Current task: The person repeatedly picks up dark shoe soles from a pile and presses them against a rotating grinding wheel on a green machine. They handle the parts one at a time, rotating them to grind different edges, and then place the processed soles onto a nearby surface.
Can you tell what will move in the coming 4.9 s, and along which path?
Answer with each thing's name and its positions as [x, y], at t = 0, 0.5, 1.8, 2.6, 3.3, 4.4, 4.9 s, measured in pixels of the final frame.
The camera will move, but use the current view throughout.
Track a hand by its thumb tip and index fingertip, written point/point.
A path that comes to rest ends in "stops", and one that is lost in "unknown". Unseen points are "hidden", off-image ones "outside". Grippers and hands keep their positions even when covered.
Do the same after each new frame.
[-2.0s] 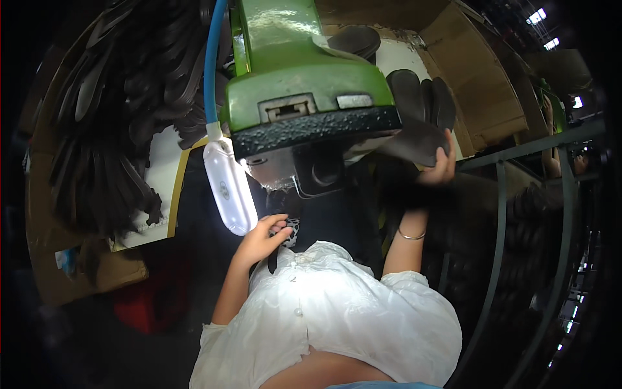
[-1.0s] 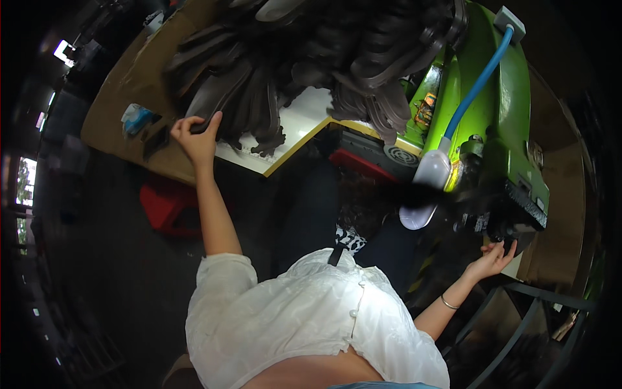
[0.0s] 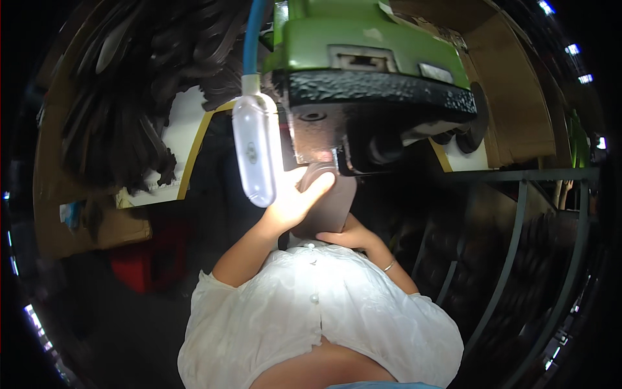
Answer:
dark shoe sole: [326, 202] [336, 186] [351, 198] [352, 194] [346, 201] [314, 198] [496, 99]
left hand: [330, 181]/[329, 172] [287, 186]/[286, 167] [319, 192]/[320, 182] [305, 188]/[306, 177] [319, 179]/[305, 152] [306, 234]/[308, 223] [296, 205]/[294, 198]
right hand: [321, 236]/[319, 222] [406, 170]/[409, 150] [391, 215]/[386, 202] [398, 210]/[393, 196] [368, 238]/[364, 225] [307, 181]/[308, 163] [493, 145]/[499, 139]

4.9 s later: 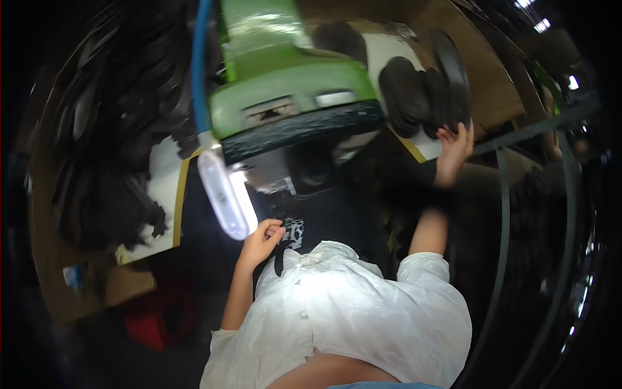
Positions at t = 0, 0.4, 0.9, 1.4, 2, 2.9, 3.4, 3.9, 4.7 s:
dark shoe sole: hidden [111, 209] [101, 235] [323, 213] [331, 211] [308, 224] [335, 205] [267, 219] [357, 146]
left hand: [284, 231]/[280, 225] [134, 216]/[114, 228] [122, 253]/[92, 273] [323, 221]/[317, 204] [286, 213]/[287, 206] [308, 217]/[302, 203] [292, 208]/[285, 194] [211, 226]/[208, 216] [313, 237]/[311, 225]
right hand: [460, 125]/[465, 117] [440, 133]/[450, 128] [402, 150]/[408, 140] [304, 252]/[297, 243] [387, 215]/[376, 194] [288, 202]/[285, 190] [392, 171]/[385, 160] [327, 195]/[315, 170] [376, 112]/[383, 90]

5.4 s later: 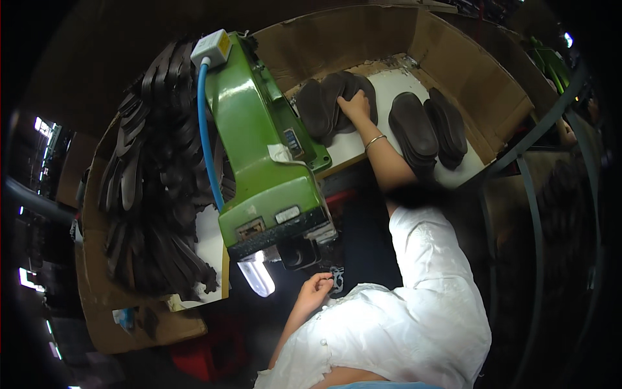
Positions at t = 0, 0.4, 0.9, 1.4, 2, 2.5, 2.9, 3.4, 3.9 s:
dark shoe sole: [335, 97] [329, 89] [362, 97] hidden hidden hidden hidden hidden hidden
dark shoe sole: hidden hidden hidden [167, 268] [294, 294] [347, 260] [347, 265] [367, 247] [308, 271]
left hand: [332, 282]/[331, 276] [335, 279]/[335, 272] [337, 271]/[337, 266] [186, 278]/[168, 287] [276, 329]/[268, 309] [350, 274]/[330, 249] [340, 252]/[336, 241] [334, 264]/[328, 249] [268, 284]/[267, 272]
right hand: [341, 99]/[362, 93] [333, 87]/[349, 79] [361, 91]/[379, 89] [356, 113]/[367, 96] [340, 279]/[331, 254] [356, 287]/[352, 274] [339, 301]/[332, 285] [415, 211]/[413, 203] [362, 237]/[354, 224]

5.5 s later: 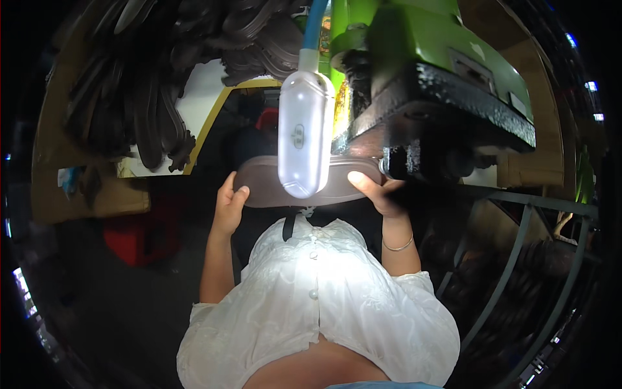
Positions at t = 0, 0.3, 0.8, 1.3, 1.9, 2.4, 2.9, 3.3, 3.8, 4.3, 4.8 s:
dark shoe sole: [309, 182] [342, 193] hidden hidden hidden hidden hidden hidden hidden hidden hidden
dark shoe sole: [148, 130] [148, 130] [148, 130] [127, 127] [353, 189] [365, 193] [317, 186] [340, 194] [368, 193] [320, 181] [341, 198]
left hand: [251, 187]/[256, 173] [329, 232]/[327, 223] [271, 157]/[268, 148] [144, 150]/[126, 156] [362, 173]/[355, 162] [319, 173]/[326, 164] [252, 185]/[259, 174] [332, 202]/[330, 182] [334, 177]/[330, 157] [250, 165]/[249, 147] [319, 229]/[326, 224]
right hand: [358, 178]/[361, 162] [337, 177]/[338, 157] [452, 65]/[452, 64] [383, 140]/[385, 134] [322, 221]/[320, 205] [420, 213]/[418, 187] [371, 189]/[371, 161] [333, 175]/[338, 145] [423, 194]/[420, 183] [394, 171]/[384, 147] [338, 174]/[338, 153]

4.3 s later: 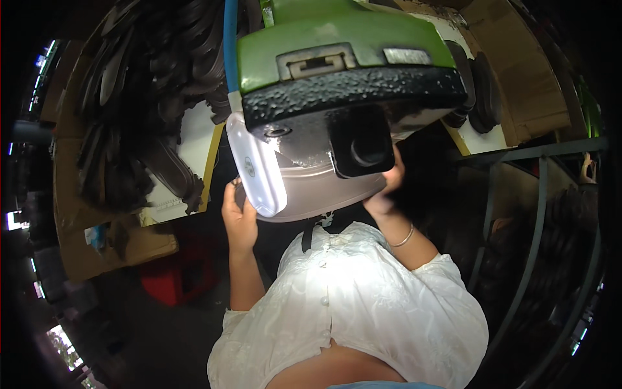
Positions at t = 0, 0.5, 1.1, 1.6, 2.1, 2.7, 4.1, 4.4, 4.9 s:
dark shoe sole: [316, 193] [344, 202] [356, 198] [385, 184] [440, 122] hidden hidden hidden hidden
dark shoe sole: [173, 173] [173, 173] [173, 173] [173, 173] [173, 173] [160, 172] [344, 201] [373, 183] [294, 193]
left hand: [252, 193]/[246, 177] [336, 235]/[341, 229] [340, 182]/[323, 158] [333, 182]/[316, 163] [280, 195]/[276, 188] [184, 183]/[168, 189] [341, 190]/[336, 171] [332, 190]/[330, 175] [245, 198]/[245, 185]
right hand: [384, 163]/[369, 142] [329, 182]/[326, 161] [372, 222]/[371, 212] [447, 182]/[436, 159] [474, 100]/[472, 75] [358, 137]/[362, 123] [365, 237]/[360, 223] [444, 170]/[441, 150] [350, 180]/[347, 159]

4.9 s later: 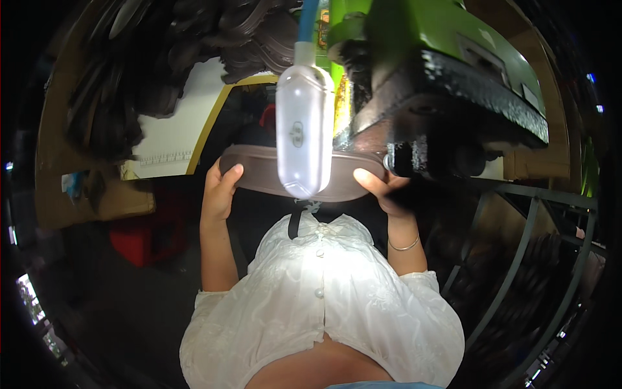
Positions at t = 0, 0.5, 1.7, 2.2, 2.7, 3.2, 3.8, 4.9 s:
dark shoe sole: [303, 173] [354, 196] [343, 179] [337, 190] [524, 115] [507, 126] [434, 181] [545, 123]
left hand: [242, 166]/[244, 152] [359, 178]/[357, 162] [279, 176]/[282, 170] [306, 216]/[309, 208] [322, 197]/[323, 187] [300, 182]/[300, 174] [369, 188]/[372, 171] [338, 188]/[334, 170]
right hand: [364, 173]/[368, 151] [351, 169]/[354, 143] [409, 177]/[408, 150] [347, 172]/[349, 147] [522, 168]/[530, 159] [512, 155]/[509, 152] [363, 189]/[368, 167] [517, 128]/[536, 135]

